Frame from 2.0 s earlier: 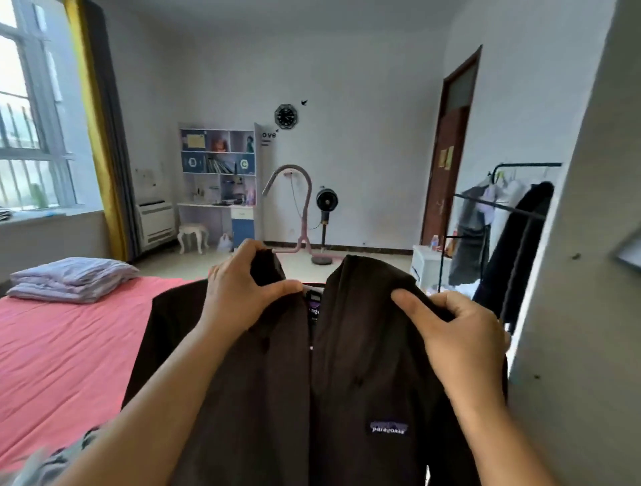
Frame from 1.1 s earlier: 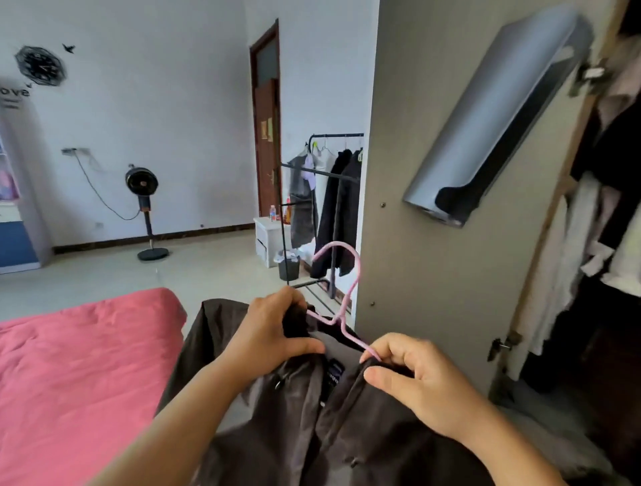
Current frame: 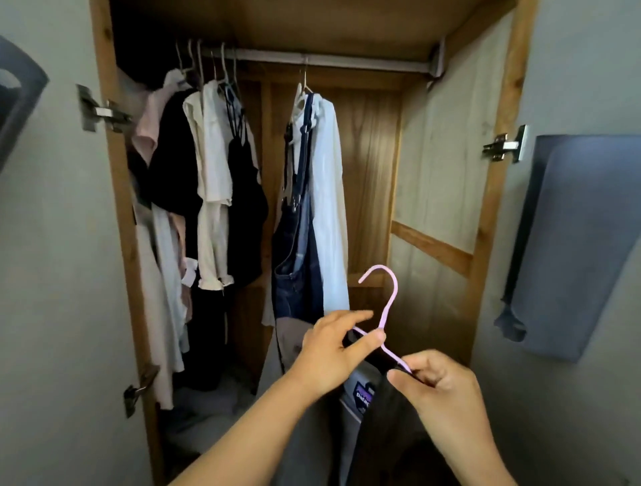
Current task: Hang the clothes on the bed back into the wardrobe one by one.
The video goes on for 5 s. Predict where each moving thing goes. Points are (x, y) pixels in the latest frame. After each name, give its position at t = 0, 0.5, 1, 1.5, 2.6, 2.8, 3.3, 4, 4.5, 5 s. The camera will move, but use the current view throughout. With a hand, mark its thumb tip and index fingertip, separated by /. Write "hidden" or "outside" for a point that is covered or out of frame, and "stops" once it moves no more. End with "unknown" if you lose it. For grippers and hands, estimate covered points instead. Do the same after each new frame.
dark brown jacket on pink hanger: (356, 441) (381, 380) (411, 397) (396, 303) (414, 163) (416, 148) (421, 139) (410, 168) stops
left hand: (387, 332)/(378, 312) (408, 284)/(412, 291) (443, 288)/(446, 301) (423, 201)/(430, 202) (421, 83)/(426, 88) (425, 75)/(431, 77) (428, 65)/(428, 70) (424, 120)/(424, 111) (416, 209)/(420, 201) (426, 365)/(444, 363)
right hand: (387, 374)/(391, 376) (400, 328)/(413, 298) (434, 382)/(464, 363) (403, 264)/(424, 247) (440, 119)/(446, 114) (448, 111)/(450, 109) (450, 98)/(455, 103) (432, 142)/(454, 118) (426, 216)/(438, 206) (436, 402)/(455, 398)

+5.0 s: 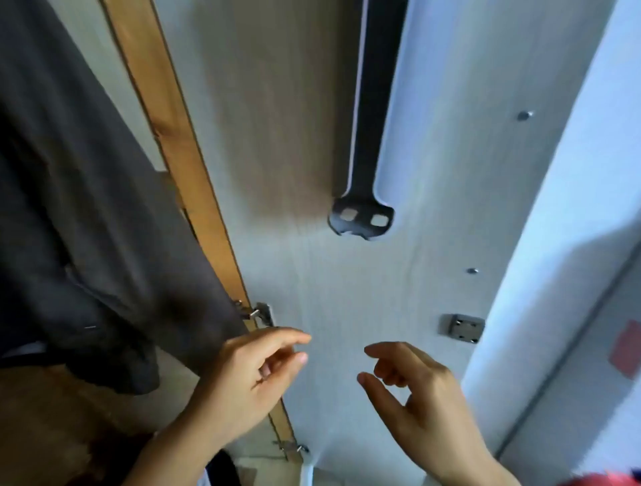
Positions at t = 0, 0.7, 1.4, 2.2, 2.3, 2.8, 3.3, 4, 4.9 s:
left hand: (305, 356)/(312, 330) outside outside unknown
right hand: (358, 378)/(360, 350) outside unknown

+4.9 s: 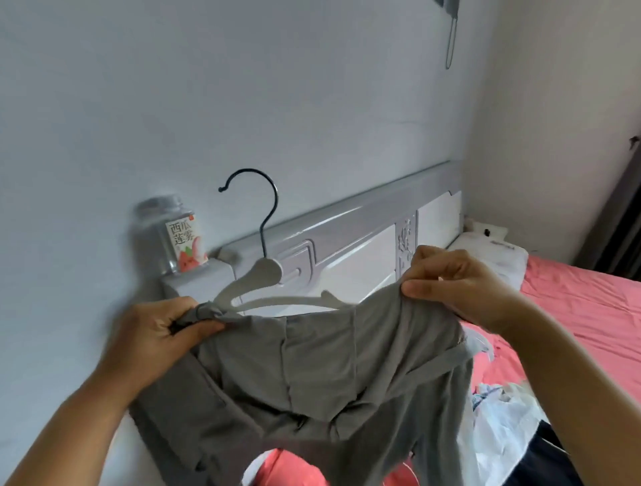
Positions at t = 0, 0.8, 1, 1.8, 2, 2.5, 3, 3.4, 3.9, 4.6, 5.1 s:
grey-blue hoodie on white hanger: (320, 411) (261, 474) outside hidden hidden hidden hidden hidden hidden hidden hidden
left hand: (221, 323)/(204, 326) outside outside unknown
right hand: (396, 294)/(397, 291) (335, 351)/(331, 346) (291, 389)/(279, 372) unknown

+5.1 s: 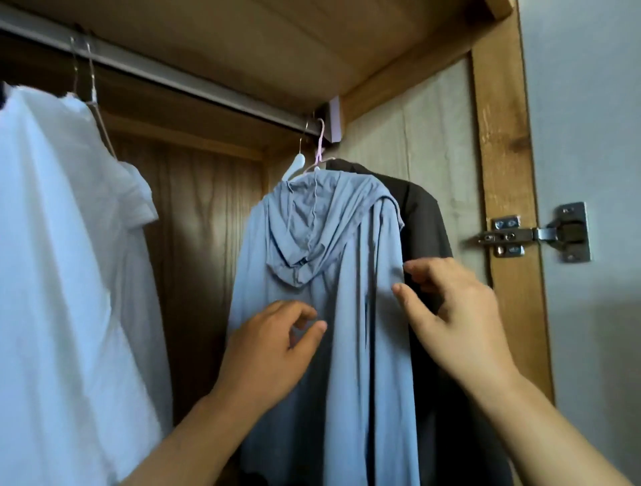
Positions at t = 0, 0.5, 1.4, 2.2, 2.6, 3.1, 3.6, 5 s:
left hand: (327, 326)/(319, 323) outside unknown
right hand: (396, 287)/(400, 270) outside unknown

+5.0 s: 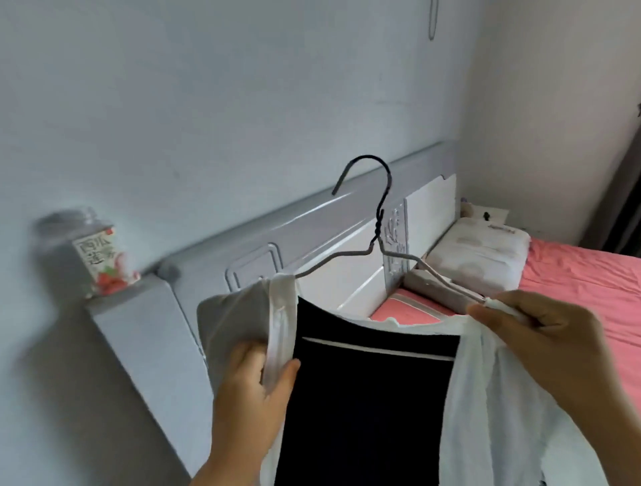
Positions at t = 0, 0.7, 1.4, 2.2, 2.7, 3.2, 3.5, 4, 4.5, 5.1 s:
white shirt with black top on wire hanger: (371, 411) (246, 398) outside hidden hidden hidden hidden hidden hidden hidden
left hand: (299, 355)/(277, 371) (141, 462)/(157, 397) unknown
right hand: (467, 316)/(473, 305) (312, 235)/(318, 222) outside unknown

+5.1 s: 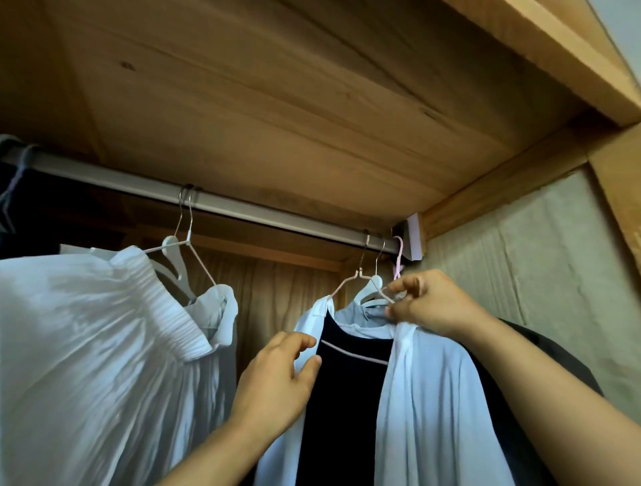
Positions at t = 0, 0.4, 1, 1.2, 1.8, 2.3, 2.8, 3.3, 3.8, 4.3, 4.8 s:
white shirt with black top on wire hanger: (361, 411) outside outside outside hidden hidden hidden hidden hidden hidden hidden
left hand: (317, 349)/(318, 333) (353, 385)/(358, 372) unknown
right hand: (379, 308)/(379, 294) (427, 363)/(431, 307) unknown

